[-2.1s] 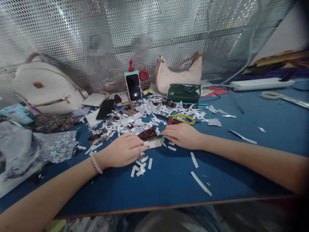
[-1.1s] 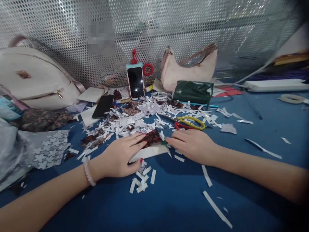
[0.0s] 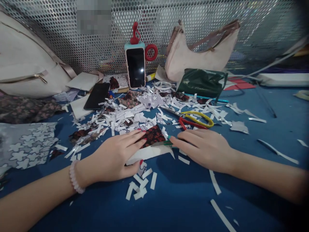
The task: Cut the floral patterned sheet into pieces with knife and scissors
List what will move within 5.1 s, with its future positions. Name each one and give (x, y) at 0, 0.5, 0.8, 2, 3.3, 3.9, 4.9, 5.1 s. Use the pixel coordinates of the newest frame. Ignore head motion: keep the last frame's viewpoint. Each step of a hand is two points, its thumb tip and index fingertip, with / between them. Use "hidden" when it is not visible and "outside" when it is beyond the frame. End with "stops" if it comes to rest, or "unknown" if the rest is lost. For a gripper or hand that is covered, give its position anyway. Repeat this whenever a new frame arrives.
green-handled knife: (167, 143) (167, 145) (168, 146) (168, 152) (167, 141) (165, 141) stops
left hand: (141, 160)/(146, 141) (140, 160)/(146, 142) (140, 160)/(146, 142) (140, 160)/(148, 143) (149, 163)/(150, 151) (146, 156)/(148, 152) (148, 158)/(146, 158) (145, 155)/(143, 155)
right hand: (182, 142)/(172, 141) (180, 143)/(172, 143) (178, 145)/(172, 144) (182, 149)/(173, 149) (178, 141)/(170, 140) (177, 142)/(170, 140) (175, 141)/(168, 138) (173, 141)/(167, 139)

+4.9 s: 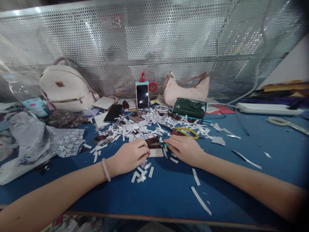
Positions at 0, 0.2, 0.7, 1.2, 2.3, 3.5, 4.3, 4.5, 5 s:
green-handled knife: (162, 144) (161, 145) (162, 145) (162, 145) (162, 148) (161, 147) (160, 149) stops
left hand: (149, 153)/(148, 155) (147, 152)/(146, 153) (146, 147)/(146, 151) (139, 153)/(146, 151) (142, 156)/(147, 140) stops
right hand: (168, 143)/(164, 144) (167, 144)/(164, 145) (167, 144)/(164, 145) (167, 144)/(164, 145) (168, 146)/(164, 147) (166, 147)/(164, 146) (167, 149)/(163, 150) stops

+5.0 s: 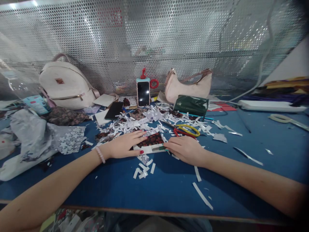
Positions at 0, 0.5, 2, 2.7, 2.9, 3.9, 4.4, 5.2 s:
green-handled knife: (162, 148) (162, 148) (162, 147) (163, 147) (162, 147) (162, 140) stops
left hand: (143, 153)/(147, 138) (143, 154)/(150, 141) (145, 154)/(148, 154) (146, 154)/(149, 150) (145, 153)/(150, 149) (143, 150)/(148, 138) stops
right hand: (169, 147)/(165, 148) (169, 147)/(165, 147) (168, 146)/(165, 147) (168, 146)/(165, 146) (168, 146)/(165, 146) (167, 140)/(164, 140) stops

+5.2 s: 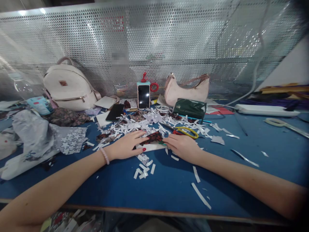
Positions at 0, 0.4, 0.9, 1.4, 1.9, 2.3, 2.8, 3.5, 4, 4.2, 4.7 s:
left hand: (144, 150)/(149, 139) (145, 150)/(149, 139) (145, 150)/(149, 139) (144, 150)/(150, 140) (146, 151)/(153, 146) (145, 150)/(153, 145) (145, 151)/(150, 147) (147, 151)/(149, 151) (145, 149)/(143, 149) (144, 148)/(145, 146) (145, 148)/(148, 138)

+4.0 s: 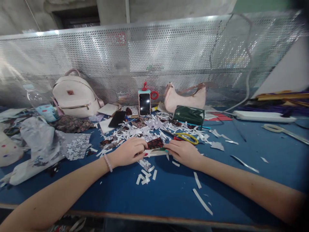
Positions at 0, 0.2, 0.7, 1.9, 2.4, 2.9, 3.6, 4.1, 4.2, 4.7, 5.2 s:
left hand: (147, 154)/(145, 155) (146, 154)/(148, 151) (147, 154)/(150, 144) (143, 147)/(150, 141) (151, 164)/(155, 145) stops

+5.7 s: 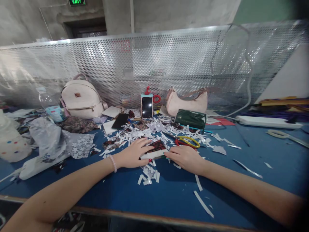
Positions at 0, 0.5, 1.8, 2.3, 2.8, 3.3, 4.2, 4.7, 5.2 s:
green-handled knife: (164, 157) (163, 158) (165, 161) (166, 158) (164, 150) (163, 152) (163, 151) (163, 154) (165, 161)
left hand: (150, 161)/(155, 149) (149, 162)/(155, 150) (142, 147)/(139, 154) (146, 160)/(150, 145) (148, 160)/(151, 145) (147, 159)/(152, 149) (148, 159)/(152, 149) (147, 159)/(152, 149) (148, 160)/(153, 157)
right hand: (169, 155)/(166, 156) (168, 156)/(167, 157) (171, 160)/(170, 161) (171, 157)/(168, 157) (171, 151)/(165, 149) (171, 151)/(165, 151) (168, 152)/(165, 152) (168, 155)/(165, 155) (170, 161)/(166, 160)

